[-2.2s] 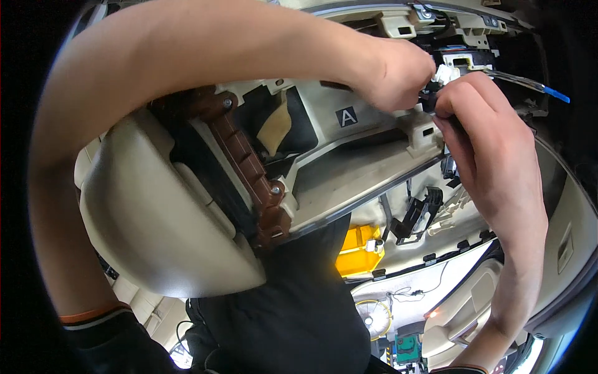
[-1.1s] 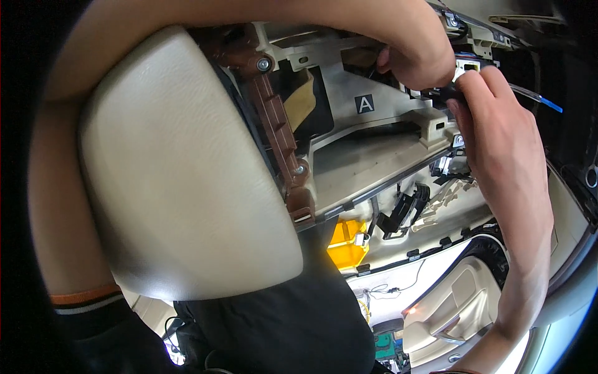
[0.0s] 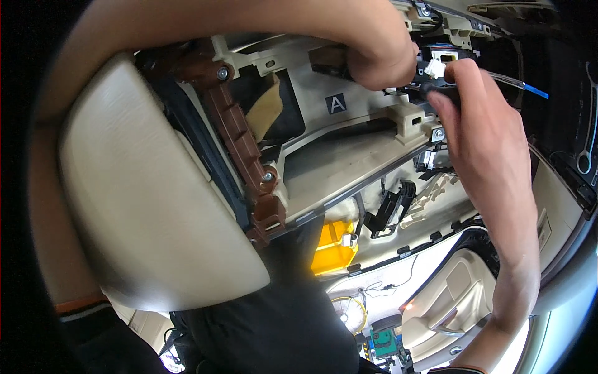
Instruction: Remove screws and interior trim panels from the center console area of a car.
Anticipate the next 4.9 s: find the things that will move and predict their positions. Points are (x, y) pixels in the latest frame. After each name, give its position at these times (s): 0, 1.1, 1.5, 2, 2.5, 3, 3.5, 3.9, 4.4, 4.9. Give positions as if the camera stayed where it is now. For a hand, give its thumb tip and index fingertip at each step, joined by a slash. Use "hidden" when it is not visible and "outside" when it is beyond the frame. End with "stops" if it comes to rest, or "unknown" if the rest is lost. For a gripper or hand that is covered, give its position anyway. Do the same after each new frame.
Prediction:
left hand: (360, 64)/(368, 62) (356, 75)/(374, 76) (355, 68)/(368, 64) (361, 70)/(362, 71) (367, 63)/(391, 70) (357, 62)/(365, 65) (371, 67)/(379, 77) (358, 61)/(370, 69) (321, 54)/(354, 60) (350, 67)/(358, 72)
right hand: (447, 100)/(450, 75) (451, 114)/(462, 105) (434, 104)/(452, 98) (434, 99)/(445, 88) (449, 130)/(451, 126) (429, 110)/(430, 100) (443, 112)/(439, 100) (436, 113)/(433, 105) (425, 93)/(425, 95) (445, 116)/(446, 110)

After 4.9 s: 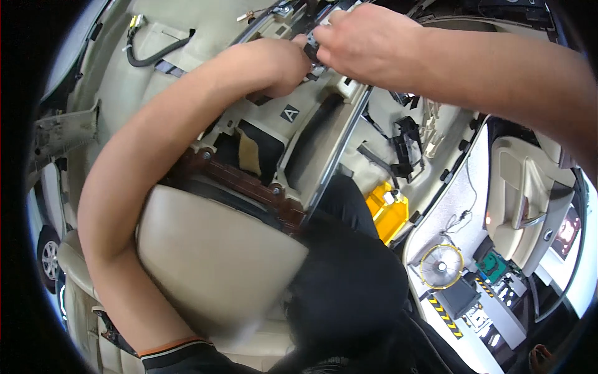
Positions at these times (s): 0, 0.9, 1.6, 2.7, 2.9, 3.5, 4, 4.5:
left hand: (274, 81)/(286, 77) (276, 79)/(287, 72) (287, 56)/(290, 46) (270, 23)/(263, 31) (310, 16)/(305, 24) outside/(322, 0) outside/(315, 6) outside
right hand: (359, 59)/(358, 53) (349, 69)/(338, 66) (356, 99)/(343, 72) (351, 223)/(347, 226) (352, 221)/(351, 222) (366, 231)/(369, 232) (443, 29)/(441, 18) outside

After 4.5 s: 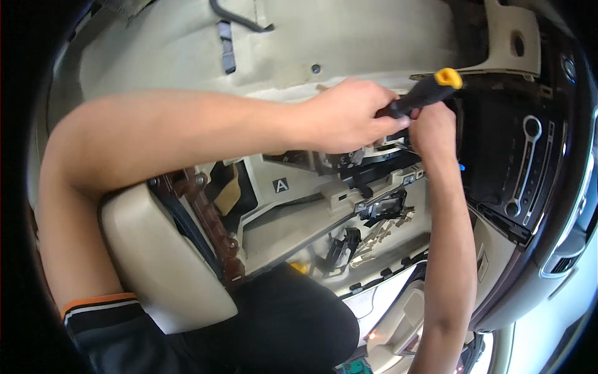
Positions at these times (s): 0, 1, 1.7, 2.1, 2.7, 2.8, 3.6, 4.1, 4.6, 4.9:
black and yellow screwdriver: (411, 100) (414, 103) (413, 103) (410, 106) (441, 120) stops
left hand: (406, 125)/(386, 128) (403, 125)/(386, 120) (401, 125)/(381, 119) (411, 131)/(388, 124) (426, 127)/(419, 109) (422, 127)/(417, 111) (423, 129)/(420, 113) (412, 123)/(416, 112) (411, 124)/(403, 110) (413, 125)/(408, 113)
right hand: (416, 118)/(416, 115) (404, 106)/(409, 99) (403, 109)/(410, 95) (436, 90)/(445, 89) (458, 119)/(458, 112) (455, 121)/(455, 116) (455, 125)/(458, 115) (448, 115)/(458, 122) (457, 126)/(466, 117) (464, 123)/(474, 125)

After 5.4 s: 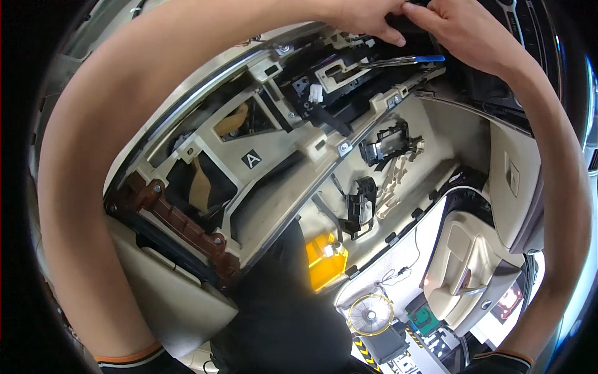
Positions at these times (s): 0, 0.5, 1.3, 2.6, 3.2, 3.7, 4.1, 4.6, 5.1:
black and yellow screwdriver: (404, 19) (397, 14) (400, 32) (401, 26) (397, 22) (399, 30) (403, 32) (392, 31) (397, 39)
left hand: (399, 42)/(384, 22) (390, 40)/(374, 25) (392, 50)/(385, 44) (397, 53)/(388, 48) (398, 48)/(384, 42) (398, 51)/(392, 47) (396, 48)/(387, 43) (392, 50)/(381, 44) (393, 54)/(389, 44)
right hand: (421, 22)/(436, 25) (405, 23)/(414, 19) (415, 46)/(417, 28) (412, 39)/(416, 23) (410, 35)/(417, 19) (397, 33)/(417, 37) (405, 39)/(423, 35) (405, 37)/(414, 26) (399, 36)/(419, 43)

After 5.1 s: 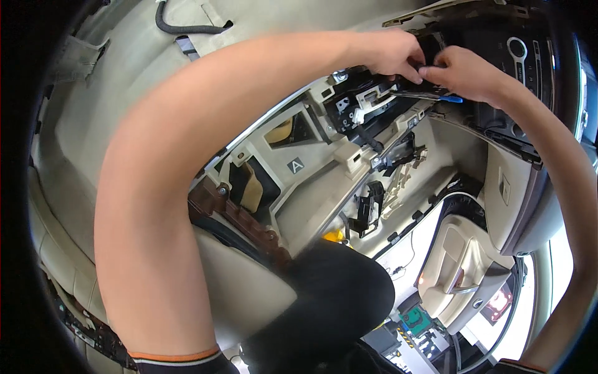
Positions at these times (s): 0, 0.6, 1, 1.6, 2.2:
black and yellow screwdriver: (423, 68) (423, 59) (421, 56) (423, 59) (425, 60)
right hand: (427, 67)/(442, 74) (428, 63)/(444, 76) (431, 67)/(440, 53) (428, 67)/(441, 56) (428, 63)/(446, 74)

